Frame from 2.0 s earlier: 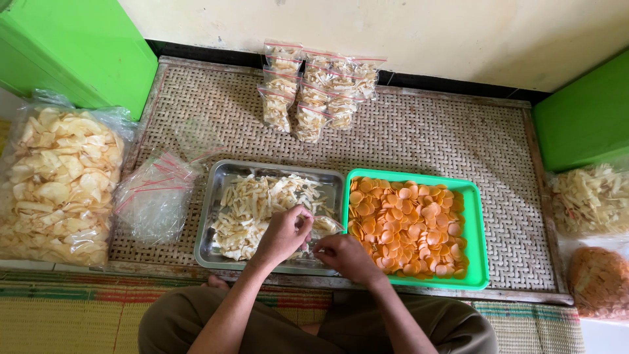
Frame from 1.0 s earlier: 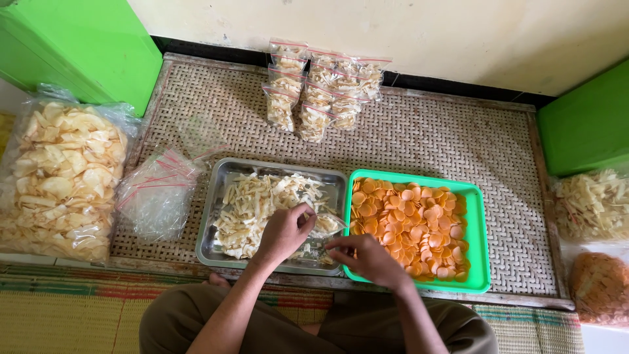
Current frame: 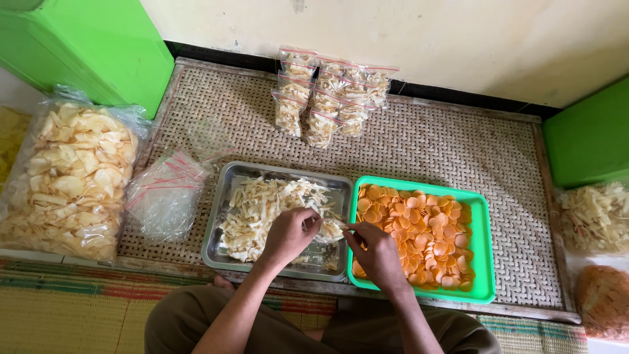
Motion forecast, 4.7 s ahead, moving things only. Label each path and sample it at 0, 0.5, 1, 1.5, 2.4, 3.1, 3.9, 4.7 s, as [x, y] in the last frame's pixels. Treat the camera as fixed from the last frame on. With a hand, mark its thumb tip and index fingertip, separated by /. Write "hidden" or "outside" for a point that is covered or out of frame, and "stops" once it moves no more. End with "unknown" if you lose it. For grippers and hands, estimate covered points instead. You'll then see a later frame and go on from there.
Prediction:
right hand: [344, 234]/[346, 227] [334, 257]/[330, 248] [300, 262]/[305, 260] [328, 260]/[327, 254] [339, 236]/[338, 227] [343, 238]/[341, 241] [343, 239]/[341, 240] [301, 265]/[298, 254]

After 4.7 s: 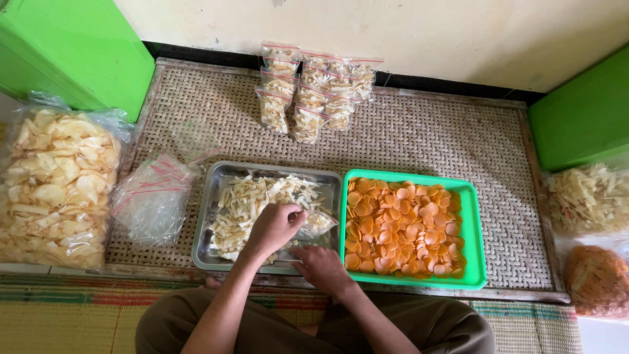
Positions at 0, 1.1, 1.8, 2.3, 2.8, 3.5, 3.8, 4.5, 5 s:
right hand: [292, 263]/[289, 252] [333, 223]/[332, 216] [324, 252]/[322, 245] [316, 253]/[314, 253] [328, 227]/[327, 225] [332, 243]/[328, 237] [287, 259]/[279, 253] [292, 254]/[294, 255] [349, 228]/[347, 227]

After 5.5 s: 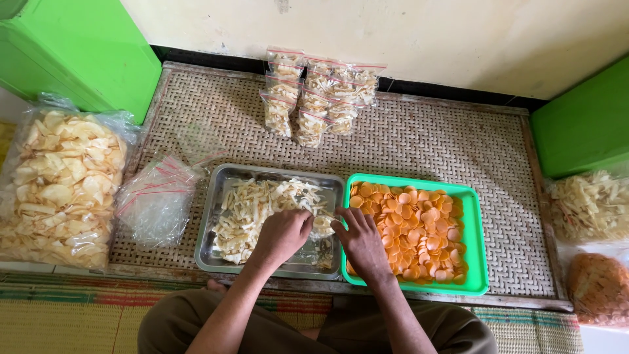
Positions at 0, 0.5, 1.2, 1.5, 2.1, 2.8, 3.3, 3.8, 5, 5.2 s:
left hand: [312, 220]/[310, 225] [312, 221]/[310, 227] [309, 218]/[309, 225] [321, 236]/[313, 221] [311, 216]/[306, 223] stops
right hand: [340, 227]/[335, 227] [331, 228]/[331, 224] [325, 237]/[322, 226] [331, 232]/[327, 231] [327, 239]/[325, 241] [290, 258]/[287, 252] [290, 260]/[292, 260] [336, 222]/[336, 221] [325, 243]/[323, 225] [325, 242]/[322, 224]

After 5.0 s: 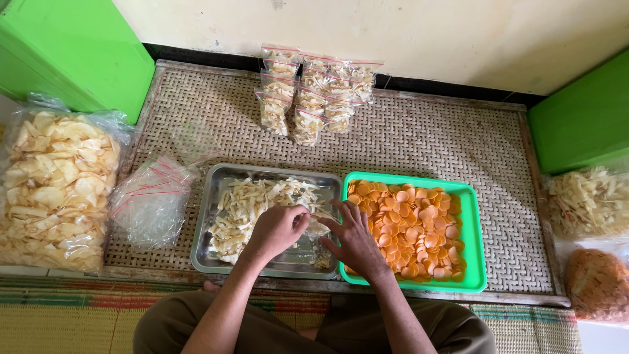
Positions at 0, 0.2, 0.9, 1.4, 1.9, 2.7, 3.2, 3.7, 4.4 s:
right hand: [322, 241]/[320, 223] [322, 240]/[319, 222] [326, 232]/[326, 230] [325, 232]/[327, 232] [325, 233]/[328, 234] [321, 237]/[324, 225] [290, 252]/[292, 258] [287, 254]/[291, 256] [298, 249]/[306, 255]

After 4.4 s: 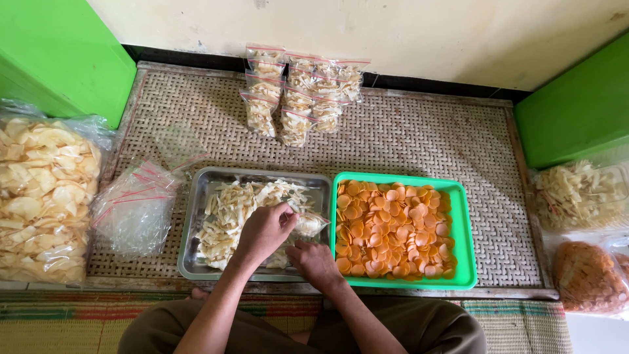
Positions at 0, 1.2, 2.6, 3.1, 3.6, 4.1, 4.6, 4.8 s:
right hand: [289, 251]/[298, 257] [323, 256]/[323, 249] [316, 224]/[316, 221] [316, 228]/[315, 220] [323, 235]/[320, 235] [324, 229]/[324, 227] [298, 260]/[298, 250] [300, 261]/[297, 256]

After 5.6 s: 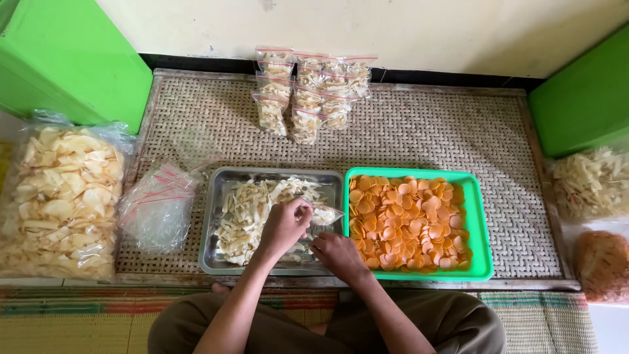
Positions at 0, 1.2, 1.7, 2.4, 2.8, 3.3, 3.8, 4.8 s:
right hand: [312, 247]/[318, 250] [333, 226]/[333, 214] [335, 226]/[335, 223] [304, 257]/[306, 248] [309, 246]/[308, 249] [339, 230]/[340, 229] [322, 229]/[322, 220] [340, 228]/[340, 229]

